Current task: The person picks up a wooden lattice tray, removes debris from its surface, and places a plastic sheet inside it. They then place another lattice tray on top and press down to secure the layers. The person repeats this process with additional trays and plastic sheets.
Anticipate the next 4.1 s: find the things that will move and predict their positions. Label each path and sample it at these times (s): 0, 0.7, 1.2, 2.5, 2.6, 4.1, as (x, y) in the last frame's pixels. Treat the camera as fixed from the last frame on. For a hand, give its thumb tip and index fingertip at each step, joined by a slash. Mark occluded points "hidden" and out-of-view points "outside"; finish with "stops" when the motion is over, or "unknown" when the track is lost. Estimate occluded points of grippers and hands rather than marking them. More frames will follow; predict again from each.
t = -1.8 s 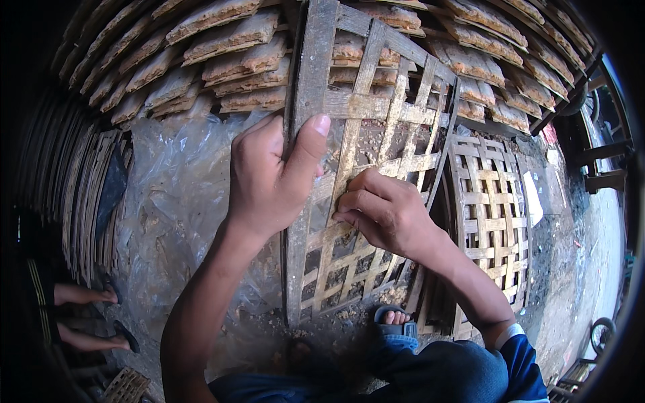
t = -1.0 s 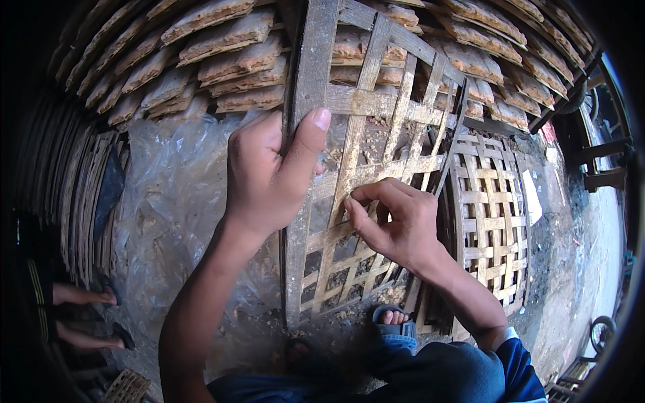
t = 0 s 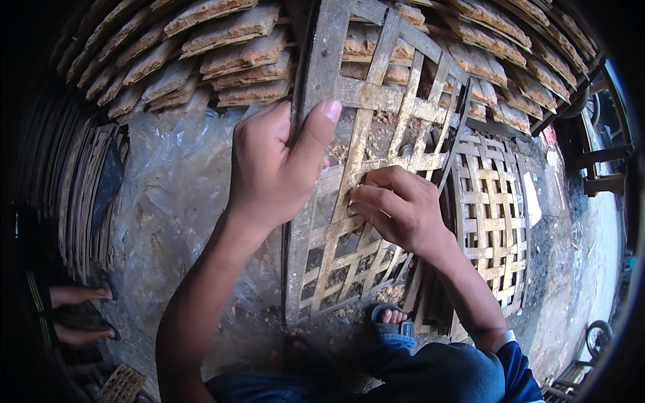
woven bamboo lattice tray: (377, 161) (378, 158) (361, 152) (508, 246) (508, 245) (416, 207)
heap of crumpled plastic sheets: (184, 215) (184, 215) (184, 215) (228, 198) (226, 199) (217, 198)
left hand: (333, 109)/(321, 140) (331, 110)/(319, 141) (301, 107)/(296, 139) (318, 212)/(323, 206) (314, 208)/(318, 202) (334, 211)/(344, 190)
right hand: (361, 208)/(359, 195) (363, 211)/(357, 204) (357, 197)/(356, 188) (497, 244)/(488, 242) (496, 241)/(485, 237) (481, 228)/(469, 240)

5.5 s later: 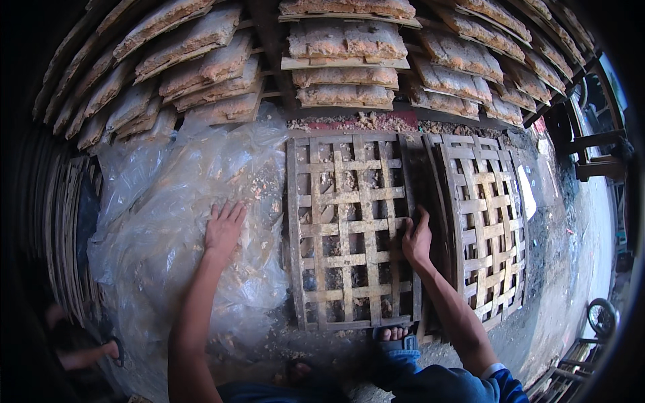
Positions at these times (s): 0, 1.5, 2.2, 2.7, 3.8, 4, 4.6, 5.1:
heap of crumpled plastic sheets: (192, 227) (180, 237) (183, 233) (170, 257) (173, 250) (179, 250) (178, 240) (185, 237)
left hand: (239, 225)/(244, 206) (267, 219)/(253, 216) (261, 217)/(254, 217) (153, 178)/(149, 184) (271, 251)/(255, 231) (274, 275)/(257, 256) (178, 217)/(178, 214) (219, 237)/(198, 218)
right hand: (409, 219)/(421, 205) (395, 268)/(407, 241) (401, 268)/(411, 243) (378, 266)/(384, 236) (405, 164)/(400, 158) (416, 161)/(415, 153) (389, 234)/(399, 217) (337, 306)/(338, 300)

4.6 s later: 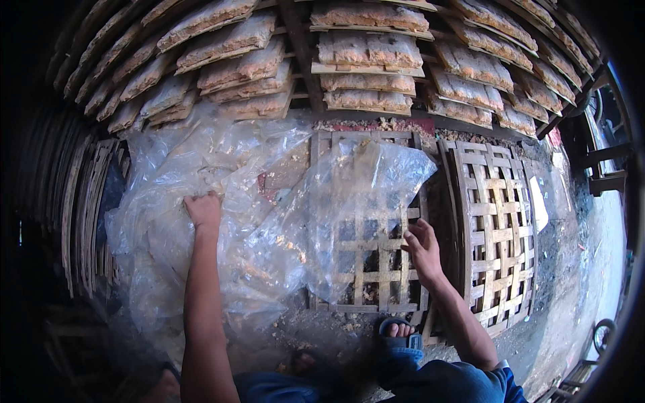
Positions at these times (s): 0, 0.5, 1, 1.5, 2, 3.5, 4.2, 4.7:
translucent plastic sheet: (348, 210) (348, 210) (349, 212) (347, 207) (355, 224) (358, 229) (219, 157) (148, 267)
heap of crumpled plastic sheets: (207, 222) (219, 216) (208, 225) (202, 221) (202, 229) (180, 284) stops
left hand: (209, 201)/(209, 199) (247, 221)/(230, 202) (285, 232)/(273, 209) (275, 234)/(266, 219) (278, 235)/(273, 224) (325, 144)/(327, 150) (59, 169)/(65, 146) (38, 275)/(36, 259)
right hand: (407, 233)/(417, 219) (351, 300)/(352, 295) (334, 294)/(336, 296) (337, 291)/(335, 294) (388, 294)/(383, 301) (414, 180)/(416, 183) (340, 169)/(335, 69) (65, 299)/(82, 282)

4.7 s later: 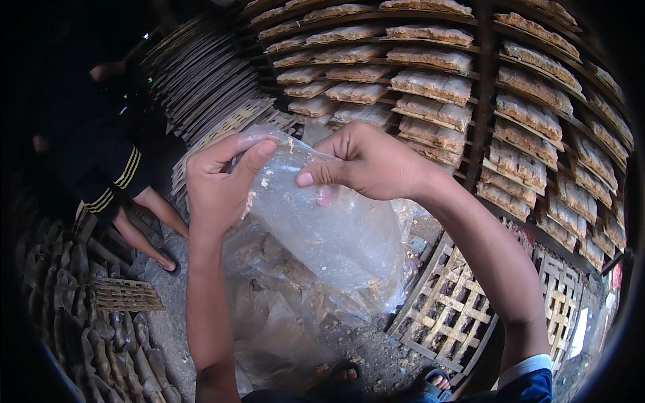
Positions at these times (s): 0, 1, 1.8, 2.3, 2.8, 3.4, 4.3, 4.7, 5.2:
translucent plastic sheet: (328, 222) (349, 230) (443, 187) (479, 186) (454, 213) (433, 225) (445, 200) (467, 182) (487, 211)
left hand: (271, 148)/(271, 137) (335, 187)/(332, 177) (390, 196)/(384, 189) (359, 206)/(351, 197) (395, 186)/(395, 173) (409, 199)/(400, 172) (382, 190)/(372, 171) (391, 197)/(375, 166) (436, 156)/(430, 142)
right hand: (296, 185)/(309, 189) (347, 160)/(353, 158) (523, 111)/(522, 103) (556, 122)/(558, 115) (496, 185)/(510, 150) (420, 203)/(421, 193) (463, 164)/(464, 160) (516, 130)/(509, 133) (543, 167)/(536, 168)

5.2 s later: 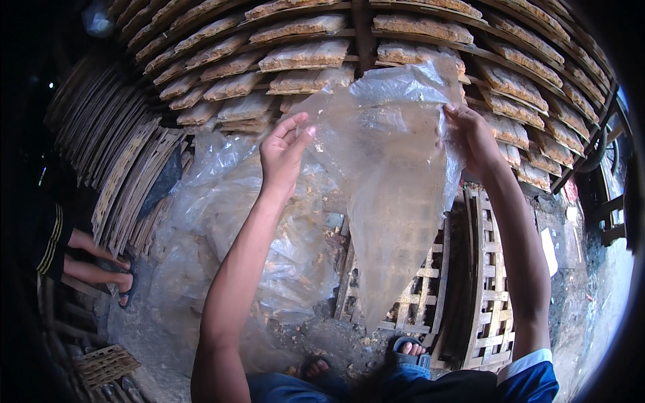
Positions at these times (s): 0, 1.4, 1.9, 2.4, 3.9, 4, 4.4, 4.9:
translucent plastic sheet: (388, 171) (412, 176) (424, 176) (381, 155) (475, 232) (461, 232) (392, 235) (366, 253)
left hand: (312, 129)/(306, 116) (337, 184)/(333, 169) (298, 195)/(295, 188) (244, 146)/(250, 144) (340, 360)/(338, 368) (339, 358)/(338, 367) (325, 350)/(327, 355) (322, 300)/(320, 305)
right hand: (445, 106)/(438, 110) (434, 75)/(437, 73) (486, 89)/(484, 96) (507, 103)/(502, 110) (484, 105)/(482, 101) (458, 111)/(458, 107) (385, 153)/(383, 144) (400, 240)/(407, 245)

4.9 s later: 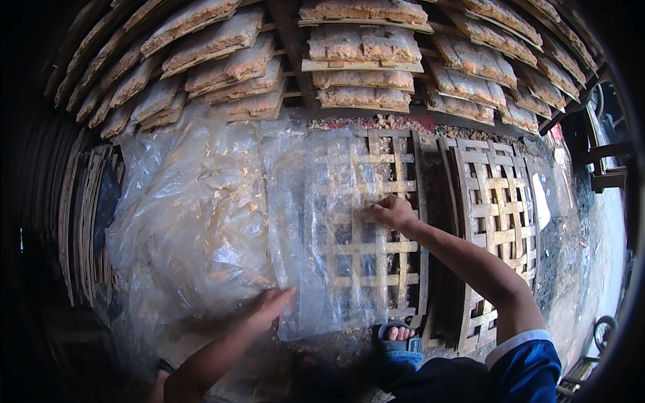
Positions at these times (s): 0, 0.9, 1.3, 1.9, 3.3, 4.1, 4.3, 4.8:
translucent plastic sheet: (328, 230) (351, 231) (363, 226) (366, 226) (366, 226) hidden hidden hidden
woven bamboo lattice tray: (497, 230) (497, 230) (497, 230) (503, 242) (580, 192) (374, 288) (361, 250) (365, 219)
left hand: (291, 291)/(292, 294) (302, 284)/(304, 288) (310, 284)/(302, 287) (312, 292)/(298, 292) (311, 284)/(303, 286) (289, 236)/(292, 239) (289, 212)/(293, 214) (295, 199)/(302, 195)
right hand: (365, 208)/(375, 210) (399, 204)/(405, 206) (411, 203)/(420, 204) (449, 237)/(469, 213) unknown

